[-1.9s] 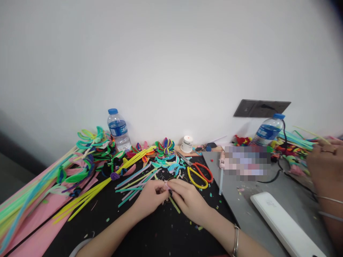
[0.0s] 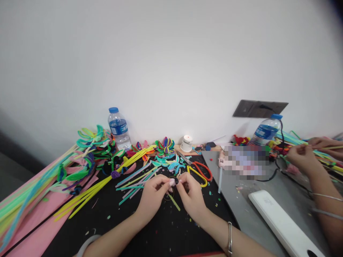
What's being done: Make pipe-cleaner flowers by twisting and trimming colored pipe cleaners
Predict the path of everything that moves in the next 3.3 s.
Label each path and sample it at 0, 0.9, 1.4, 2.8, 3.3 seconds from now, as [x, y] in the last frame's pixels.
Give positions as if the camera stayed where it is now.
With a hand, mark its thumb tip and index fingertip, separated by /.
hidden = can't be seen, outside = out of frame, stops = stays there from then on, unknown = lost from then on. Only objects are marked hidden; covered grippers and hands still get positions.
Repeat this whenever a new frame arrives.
left hand: [173, 181]/[173, 187] [172, 187]/[170, 197] [170, 182]/[169, 192] [173, 180]/[172, 187] [176, 184]/[170, 194]

